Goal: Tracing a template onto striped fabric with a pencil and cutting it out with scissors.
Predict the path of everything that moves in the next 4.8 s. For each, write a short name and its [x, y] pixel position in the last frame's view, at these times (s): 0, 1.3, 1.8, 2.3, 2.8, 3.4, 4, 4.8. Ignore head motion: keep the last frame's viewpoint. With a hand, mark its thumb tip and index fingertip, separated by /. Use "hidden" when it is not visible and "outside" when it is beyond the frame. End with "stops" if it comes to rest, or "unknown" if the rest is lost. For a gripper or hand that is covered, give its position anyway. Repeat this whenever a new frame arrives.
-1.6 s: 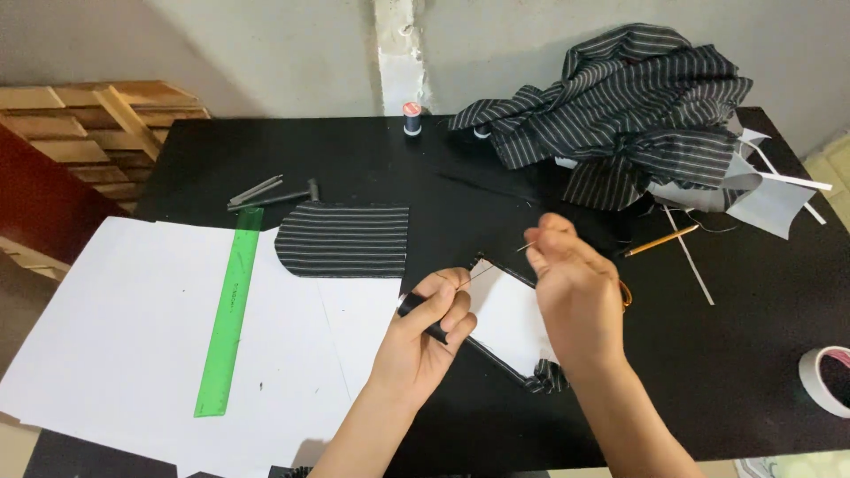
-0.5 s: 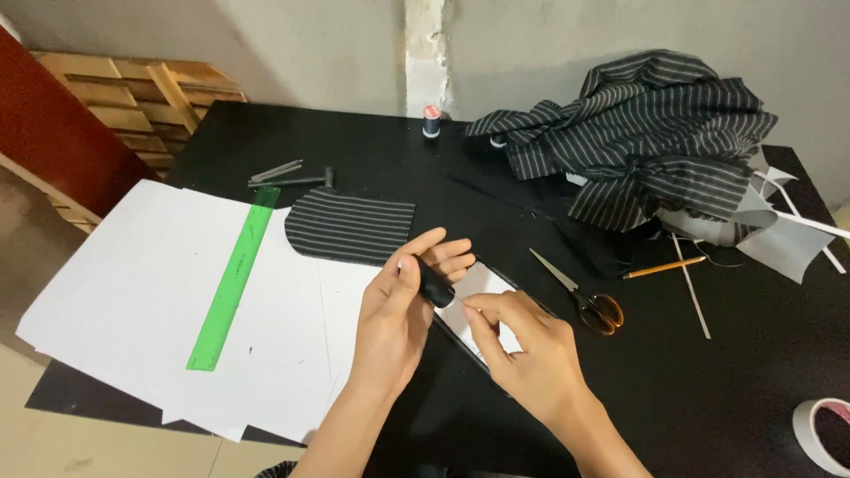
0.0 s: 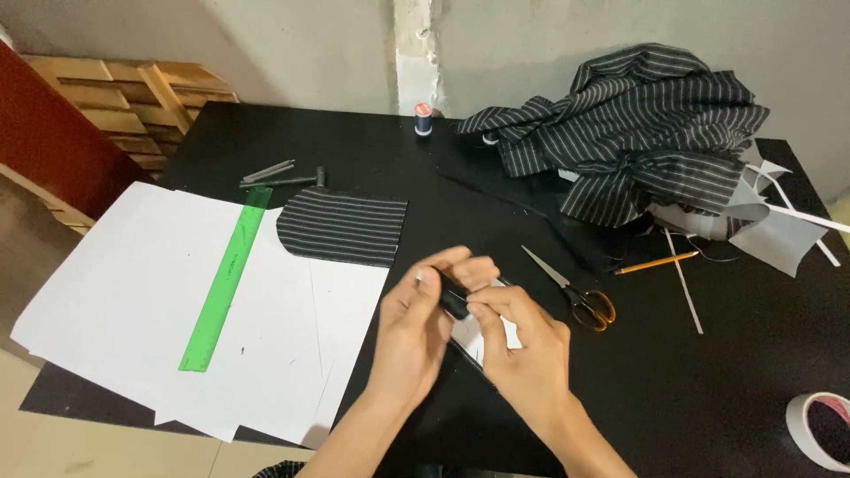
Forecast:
black thread spool: [450, 299] [400, 139] [404, 165] stops
arched striped fabric piece with white backing: [485, 332] [485, 332] [533, 250] [551, 279] [597, 286] [442, 264] [491, 237] [504, 265]
arched striped fabric piece with white backing: [341, 227] [341, 227] [341, 227] [351, 226] [371, 226] [392, 247] [488, 189] [484, 205]
left hand: [429, 271]/[465, 252] [407, 135]/[405, 123] [417, 128]/[395, 88] [315, 241]/[291, 239] [303, 217]/[311, 205] [457, 166]/[482, 171] [449, 213]/[451, 182] [455, 223]/[455, 206]
right hand: [480, 303]/[475, 303] [495, 343]/[533, 285] [580, 278]/[578, 270] [601, 295]/[584, 281] [645, 291]/[661, 254] [488, 222]/[477, 224] [535, 235]/[528, 230] [552, 246]/[546, 228]

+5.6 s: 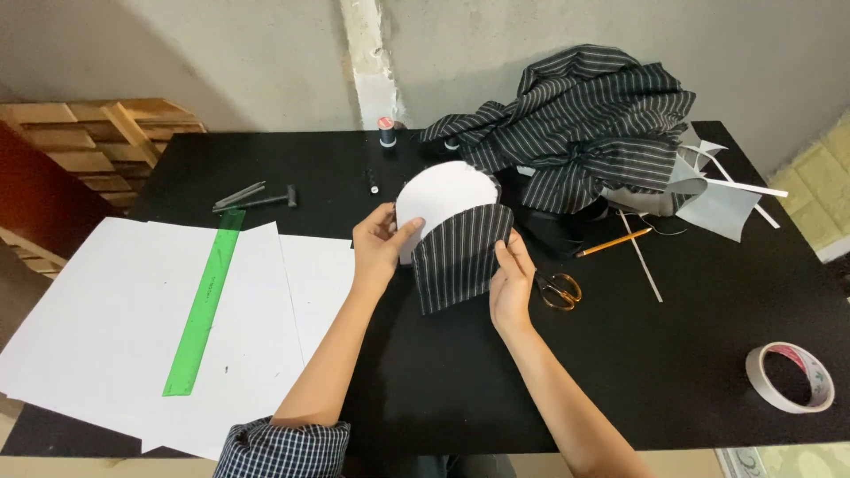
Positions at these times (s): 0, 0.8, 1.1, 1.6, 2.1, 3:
arched striped fabric piece with white backing: [461, 256] [463, 262] [503, 281] [482, 263] [452, 263] [456, 234]
arched striped fabric piece with white backing: [445, 202] [438, 211] [440, 225] [443, 210] [430, 211] [400, 245]
left hand: [420, 221]/[411, 209] [421, 207]/[417, 201] [452, 256]/[463, 261] [412, 200]/[405, 199] [396, 197]/[388, 194] [386, 218]/[351, 202]

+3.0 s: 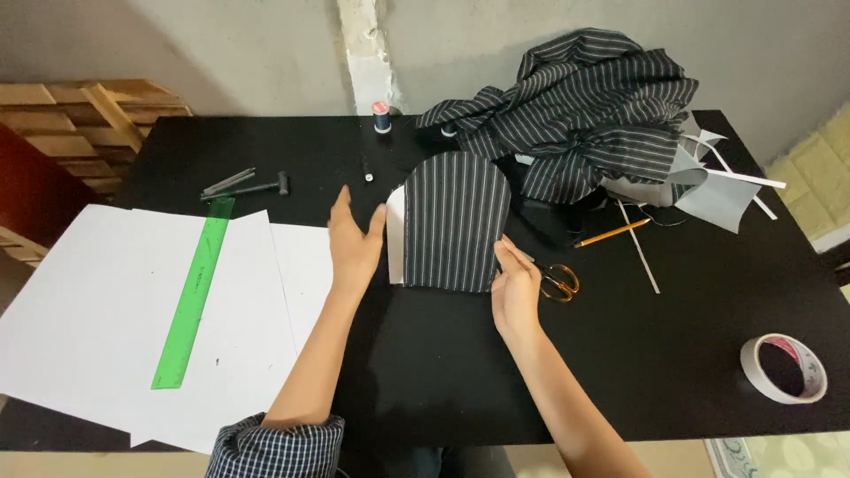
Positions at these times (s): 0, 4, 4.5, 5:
arched striped fabric piece with white backing: [454, 223] [371, 237] stops
white paper sheet: [236, 323] [236, 323] [226, 305] [230, 301]
right hand: [500, 245]/[494, 244] [282, 279]/[312, 256] [255, 318]/[286, 283] [249, 320]/[282, 266]

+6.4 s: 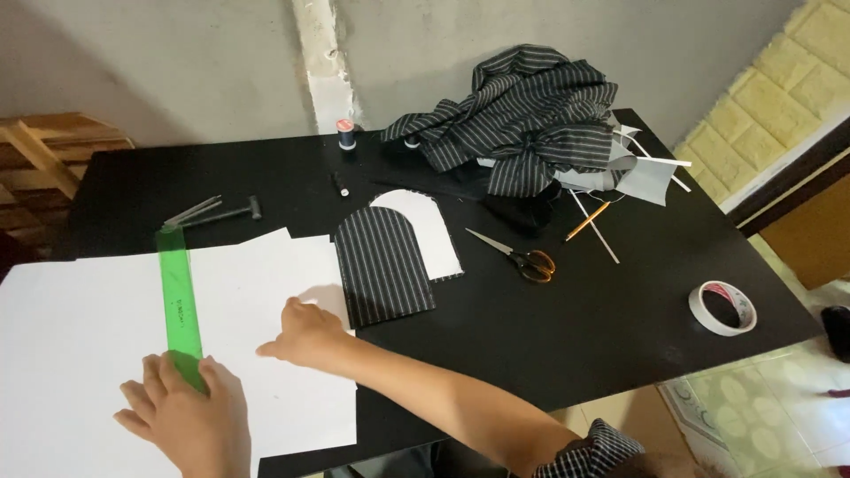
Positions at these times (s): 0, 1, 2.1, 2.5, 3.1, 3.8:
arched striped fabric piece with white backing: [382, 267] [382, 267] [382, 267] [382, 267] [382, 267] [388, 250]
white paper sheet: [266, 332] [249, 342] [248, 333] [240, 289] [612, 269] [532, 317]
left hand: [204, 363]/[165, 355] [198, 365]/[160, 357] [198, 365]/[160, 359] [199, 365]/[164, 359] [332, 281]/[298, 262] [372, 234]/[362, 240]
right hand: [259, 350]/[296, 315] [263, 319]/[304, 297] [275, 283]/[297, 275] [289, 252]/[313, 271] [658, 235]/[651, 235] [513, 263]/[519, 260]

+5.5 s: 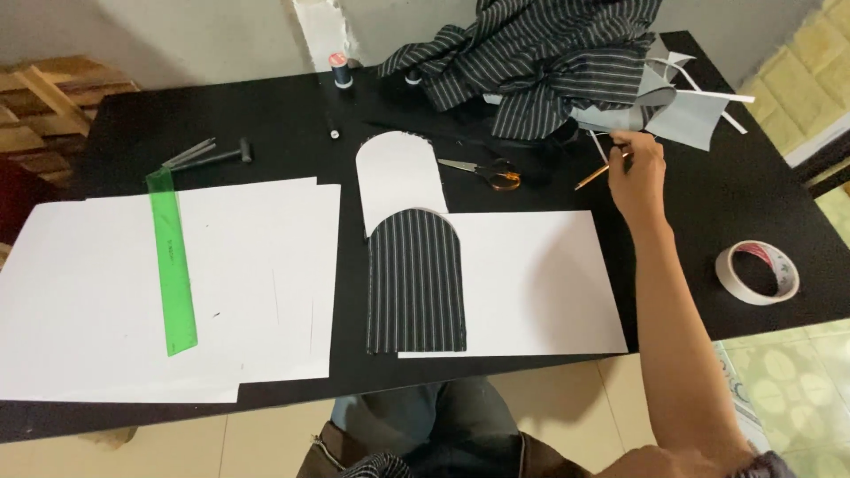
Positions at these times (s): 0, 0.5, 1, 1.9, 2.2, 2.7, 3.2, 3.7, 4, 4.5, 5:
arched striped fabric piece with white backing: [416, 281] [416, 281] [419, 239] [429, 287] [418, 243] [430, 252] [422, 255] [423, 259] stops
white paper sheet: [518, 283] [518, 283] [518, 283] [441, 226] [440, 221] stops
right hand: [616, 152]/[613, 137] [508, 204]/[507, 199] [457, 211]/[455, 201] [450, 223]/[452, 238] [436, 188]/[437, 195] [440, 201]/[446, 206] [429, 207]/[433, 206] [436, 215]/[441, 215] [438, 216]/[440, 214] [417, 273]/[413, 231] [415, 276]/[412, 238]

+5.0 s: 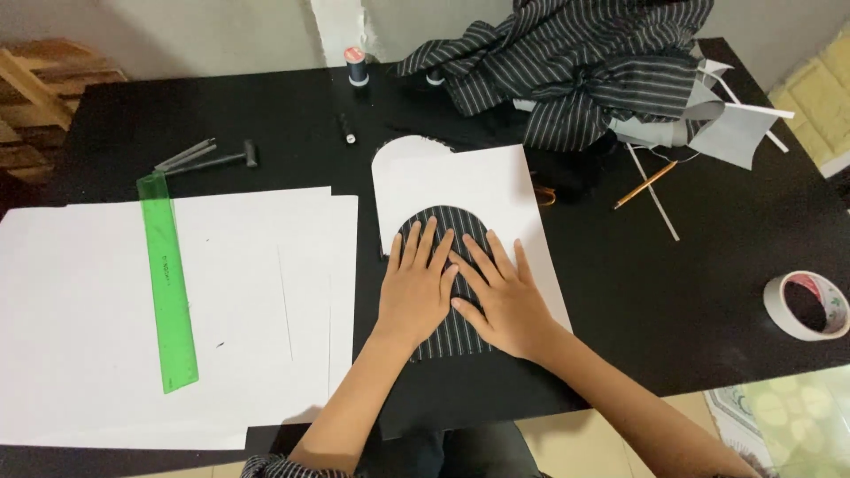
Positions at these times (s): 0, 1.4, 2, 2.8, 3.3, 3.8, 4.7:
orange pencil: [645, 185] [577, 122] [490, 177] [490, 168] [507, 162] [527, 156] [563, 145]
scissors with amber handles: [543, 195] [543, 195] [543, 195] [543, 195] [543, 195] [528, 172] [501, 130]
left hand: [455, 267]/[450, 234] [469, 262]/[465, 214] stops
right hand: [454, 300]/[451, 257] [611, 127]/[615, 135] [443, 171]/[457, 188] [454, 172]/[477, 182] [472, 169]/[491, 178] [488, 142]/[495, 183] [513, 120]/[507, 129]

